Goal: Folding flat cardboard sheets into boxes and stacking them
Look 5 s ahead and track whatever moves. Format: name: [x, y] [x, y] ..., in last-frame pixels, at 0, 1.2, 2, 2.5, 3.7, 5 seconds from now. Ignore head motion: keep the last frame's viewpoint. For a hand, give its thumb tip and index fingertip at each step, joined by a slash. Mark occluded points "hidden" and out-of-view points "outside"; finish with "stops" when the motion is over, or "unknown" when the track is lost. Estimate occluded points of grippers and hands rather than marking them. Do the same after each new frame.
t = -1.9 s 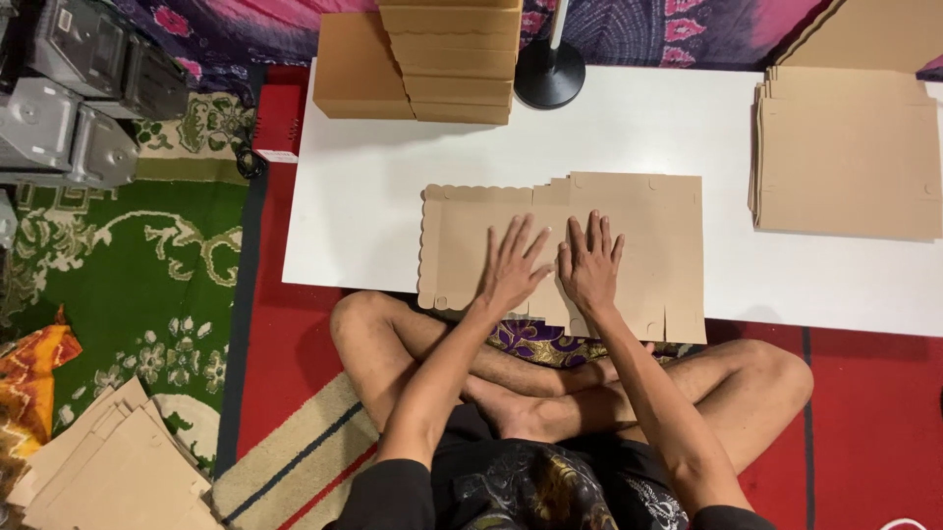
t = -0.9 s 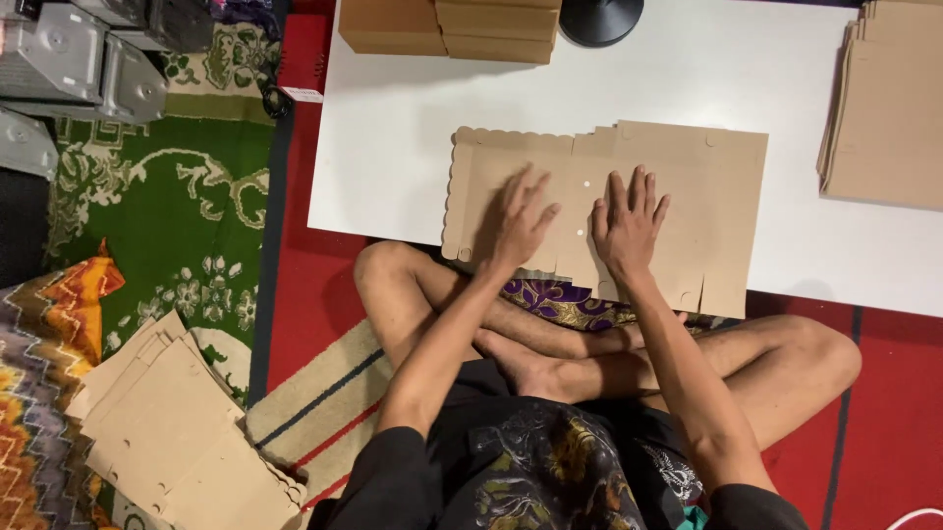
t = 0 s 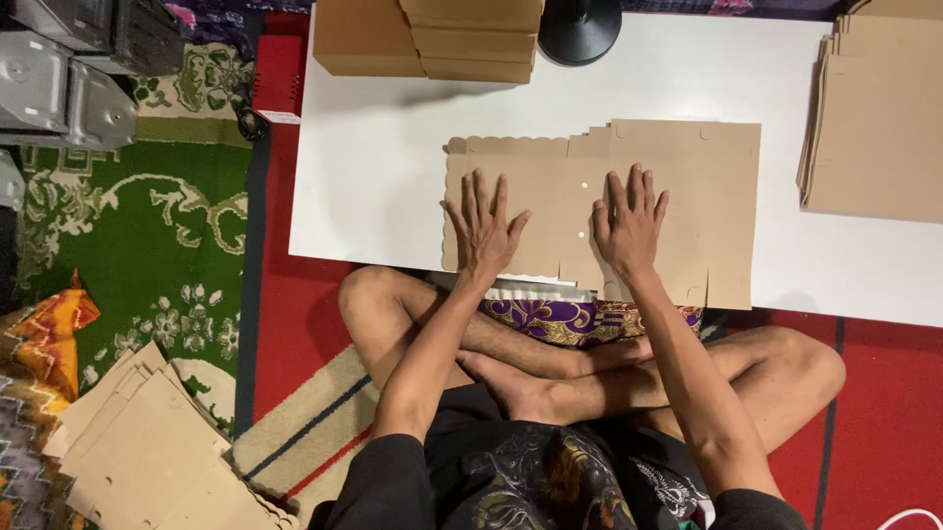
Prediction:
flat cardboard box blank with scalloped edge: [600, 212] [600, 215] [596, 216] [592, 218] [530, 212] [531, 214]
left hand: [531, 213]/[503, 177] [577, 227]/[562, 185] [511, 195]/[485, 168] [576, 218]/[562, 177] [546, 225]/[514, 188] [536, 219]/[512, 187]
right hand: [598, 202]/[609, 175] [596, 205]/[610, 177] [592, 206]/[605, 179] [588, 207]/[602, 179] [569, 222]/[577, 191] [548, 197]/[557, 159]

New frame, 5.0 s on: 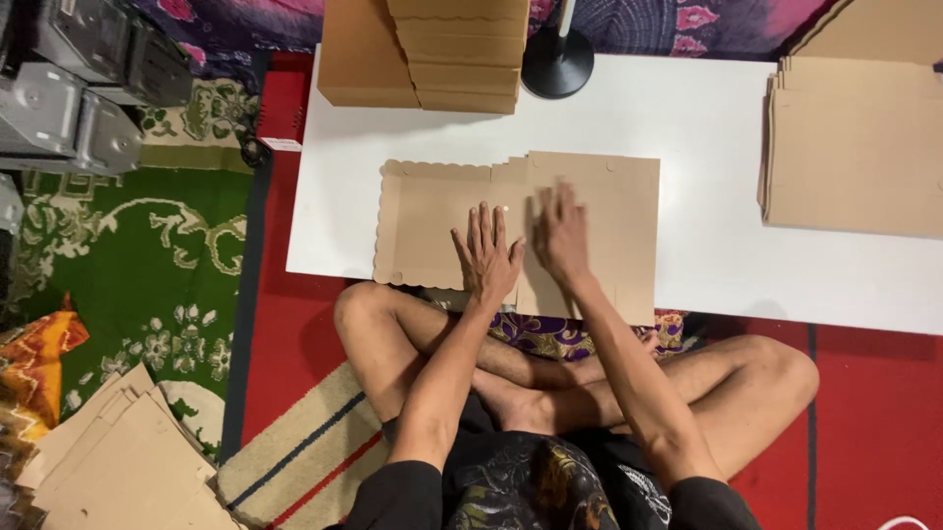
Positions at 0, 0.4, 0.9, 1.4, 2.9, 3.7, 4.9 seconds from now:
right hand: [533, 218]/[540, 182] [533, 217]/[547, 191] [544, 224]/[571, 198] [617, 235]/[629, 204] [575, 238]/[588, 236] [560, 191]/[575, 165] [663, 239]/[693, 220]

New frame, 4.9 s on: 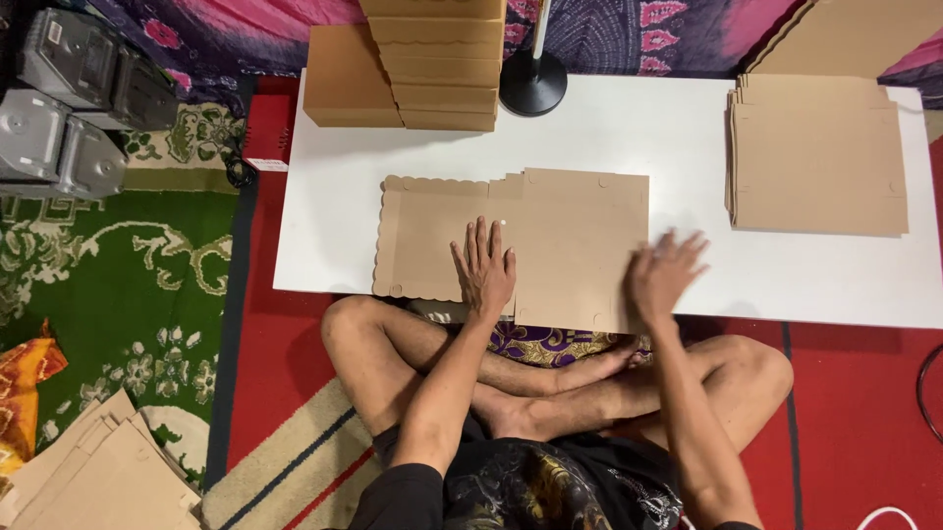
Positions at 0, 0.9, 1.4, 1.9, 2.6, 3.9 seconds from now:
right hand: [644, 246]/[671, 227] [542, 251]/[556, 228] [629, 240]/[653, 220] [586, 247]/[596, 222] [526, 254]/[533, 224] [548, 241]/[560, 212]

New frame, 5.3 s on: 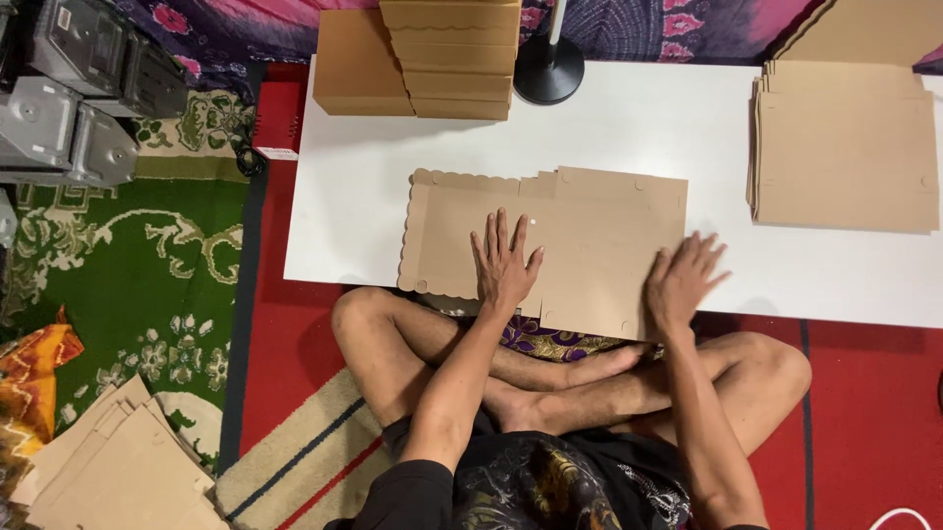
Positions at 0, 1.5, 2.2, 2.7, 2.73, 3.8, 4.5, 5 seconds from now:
flat cardboard box blank with scalloped edge: [545, 244] [578, 248] [562, 249] [560, 248] stops
left hand: [543, 249]/[524, 216] [573, 252]/[555, 214] [565, 260]/[550, 227] [473, 235]/[455, 203] [470, 236]/[452, 206] [558, 250]/[547, 213] [529, 226]/[515, 191] [526, 254]/[511, 217]
right hand: [662, 248]/[694, 229] [597, 246]/[612, 217] [580, 246]/[592, 219] stops

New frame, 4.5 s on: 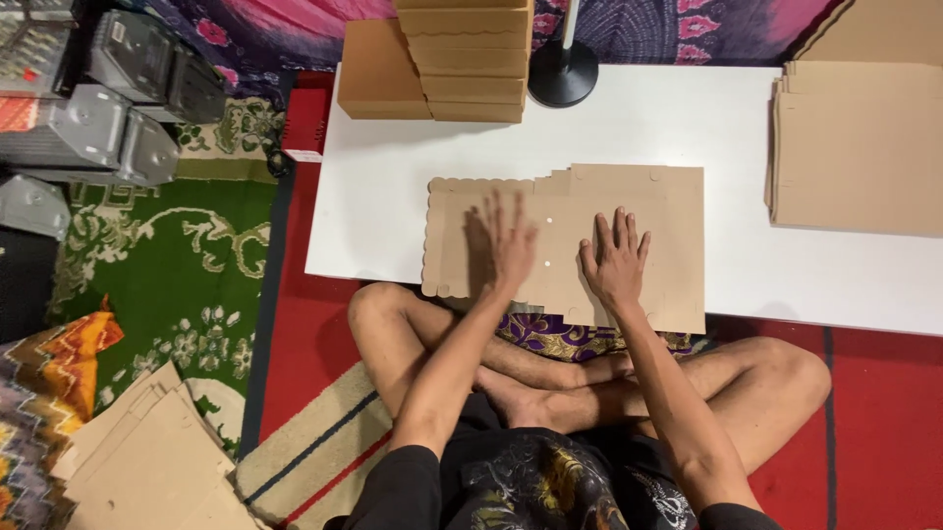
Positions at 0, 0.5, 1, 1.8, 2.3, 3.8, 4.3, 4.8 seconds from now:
left hand: [537, 225]/[522, 189] [533, 252]/[519, 215] [574, 250]/[577, 218] [571, 246]/[558, 210] [505, 235]/[482, 209] [504, 240]/[485, 212] [571, 257]/[557, 223] [529, 234]/[506, 204]

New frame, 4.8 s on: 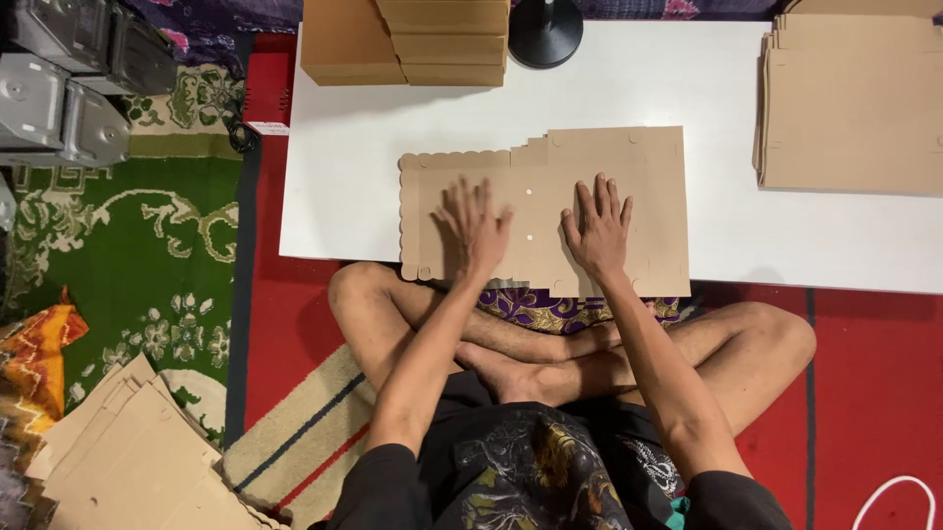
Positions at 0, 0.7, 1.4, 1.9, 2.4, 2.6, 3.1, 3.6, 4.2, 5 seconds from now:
left hand: [512, 207]/[487, 177] [483, 215]/[460, 190] [482, 211]/[453, 182] [552, 232]/[542, 199] [556, 205]/[552, 169] [538, 211]/[527, 175] [566, 227]/[559, 194] [510, 213]/[488, 181] [526, 222]/[509, 189] [526, 220]/[510, 188]
right hand: [563, 209]/[578, 183] [565, 209]/[578, 183] [563, 209]/[578, 182] [568, 210]/[578, 184] [562, 209]/[573, 182] [560, 209]/[570, 182] [559, 212]/[566, 183] [558, 210]/[564, 186] [612, 228]/[620, 196] [657, 217]/[676, 190]

